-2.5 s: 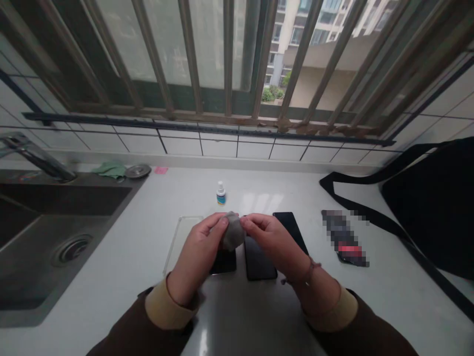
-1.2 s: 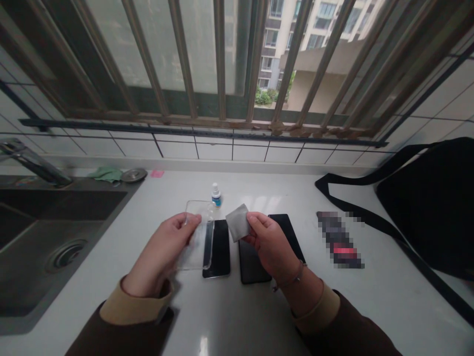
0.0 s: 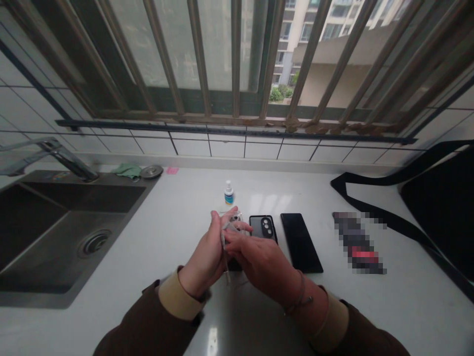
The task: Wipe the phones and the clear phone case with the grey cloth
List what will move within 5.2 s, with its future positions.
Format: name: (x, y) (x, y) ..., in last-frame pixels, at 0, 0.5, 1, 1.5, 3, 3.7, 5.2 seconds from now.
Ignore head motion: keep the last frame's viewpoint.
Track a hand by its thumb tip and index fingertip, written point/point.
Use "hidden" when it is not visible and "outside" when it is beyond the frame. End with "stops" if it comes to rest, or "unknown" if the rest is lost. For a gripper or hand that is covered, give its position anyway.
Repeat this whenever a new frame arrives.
grey cloth: (228, 233) (227, 233) (215, 264) (262, 213) (239, 218) (221, 261) (240, 217)
clear phone case: (233, 247) (232, 246) (217, 233) (227, 239) (234, 248) (211, 232) (234, 250)
left hand: (216, 210)/(238, 210) (223, 213)/(244, 213) (201, 205)/(220, 199) (216, 209)/(235, 211) (230, 214)/(249, 213) (195, 208)/(216, 200) (230, 214)/(238, 219)
right hand: (231, 254)/(219, 250) (234, 248)/(220, 231) (222, 271)/(215, 272) (271, 205)/(265, 205) (249, 233)/(234, 224) (231, 256)/(223, 260) (251, 228)/(242, 215)

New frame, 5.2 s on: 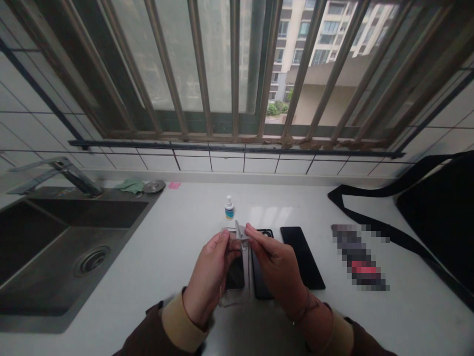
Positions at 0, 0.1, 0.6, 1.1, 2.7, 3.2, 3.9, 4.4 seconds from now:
grey cloth: (241, 232) (241, 235) (231, 261) (225, 262) (241, 238) (236, 248) (229, 258) (235, 251)
clear phone case: (236, 266) (235, 260) (213, 251) (207, 258) hidden (216, 246) (210, 270) (202, 253)
left hand: (232, 229)/(239, 234) (226, 226)/(233, 233) (197, 220)/(207, 223) (188, 286)/(197, 231) unknown
right hand: (252, 243)/(243, 230) (249, 244)/(241, 233) (236, 258)/(227, 257) (228, 261)/(222, 271) (254, 249)/(243, 239) (245, 250)/(237, 247) (234, 252)/(227, 259) (242, 245)/(235, 245)

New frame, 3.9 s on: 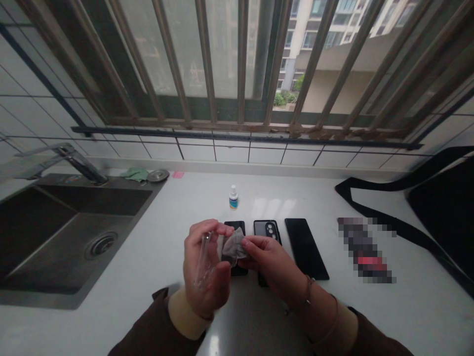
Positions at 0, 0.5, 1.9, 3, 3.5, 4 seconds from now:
grey cloth: (233, 246) (239, 240) (236, 230) (231, 240) (227, 245) (226, 244)
clear phone case: (215, 257) (207, 240) (239, 272) (227, 251) (211, 242) (224, 252)
left hand: (221, 266)/(208, 229) (162, 246)/(189, 210) (225, 219)/(255, 222) (204, 210)/(230, 207) (184, 212)/(211, 204) (200, 209)/(228, 206)
right hand: (238, 241)/(230, 247) (246, 235)/(238, 234) (248, 252)/(228, 236) (243, 258)/(221, 252) stops

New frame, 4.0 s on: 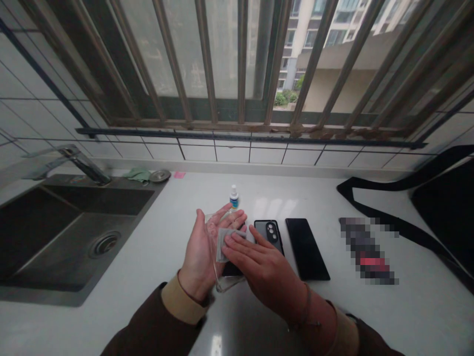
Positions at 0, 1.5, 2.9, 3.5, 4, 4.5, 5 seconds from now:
grey cloth: (227, 243) (244, 226) (221, 340) hidden hidden (217, 350) (223, 346)
clear phone case: (225, 251) (238, 272) (203, 233) (205, 240) stops
left hand: (201, 208)/(229, 205) (239, 221)/(253, 226) (199, 203)/(189, 196) (208, 224)/(206, 212) (208, 226)/(201, 220) (208, 225)/(202, 219) (232, 221)/(232, 216)
right hand: (242, 260)/(221, 254) (259, 242)/(242, 228) (227, 341)/(216, 341) outside outside outside/(215, 351) (228, 337)/(213, 339)

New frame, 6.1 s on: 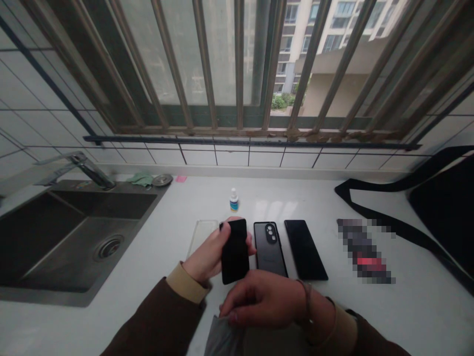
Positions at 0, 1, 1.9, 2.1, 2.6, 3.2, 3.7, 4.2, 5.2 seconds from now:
grey cloth: (224, 336) (240, 232) (234, 238) (234, 237) (230, 241) (226, 248) (241, 237) (241, 237) (247, 229)
lilac phone with black screen: (235, 251) (238, 266) (235, 259) (233, 256) (208, 235) (222, 242) (231, 279) (231, 282) (231, 263)
left hand: (228, 220)/(245, 226) (231, 219)/(257, 231) (224, 215)/(248, 225) (218, 215)/(243, 222) (181, 216)/(208, 211) (201, 214)/(230, 219) (239, 225)/(260, 259) (238, 224)/(259, 261) (229, 216)/(248, 231)
right hand: (227, 330)/(218, 329) (245, 254)/(228, 241) (243, 255)/(228, 244) (244, 254)/(229, 243) (243, 257)/(225, 248) (236, 264)/(220, 255) (250, 246)/(235, 234) (249, 243)/(237, 235) (254, 235)/(245, 226)

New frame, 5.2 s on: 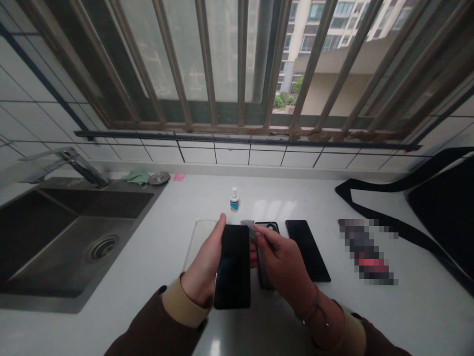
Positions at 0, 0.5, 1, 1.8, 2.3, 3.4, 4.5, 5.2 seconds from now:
grey cloth: (250, 230) (250, 234) (242, 238) (246, 251) (245, 252) (241, 262) (247, 257) (247, 239)
lilac phone with black screen: (233, 266) (241, 262) (229, 254) (220, 251) (220, 249) (247, 258) (222, 233) (226, 237)
left hand: (231, 217)/(250, 232) (230, 219)/(247, 228) (211, 215)/(232, 216) (217, 266)/(212, 223) (222, 256)/(212, 220) (239, 222)/(238, 216) (231, 226)/(235, 219) (199, 215)/(227, 212)
right hand: (256, 237)/(247, 227) (253, 238)/(245, 227) (244, 247)/(234, 237) (242, 243)/(233, 243) (241, 245)/(231, 248) (240, 246)/(231, 250) (247, 240)/(242, 243) (253, 240)/(243, 233)

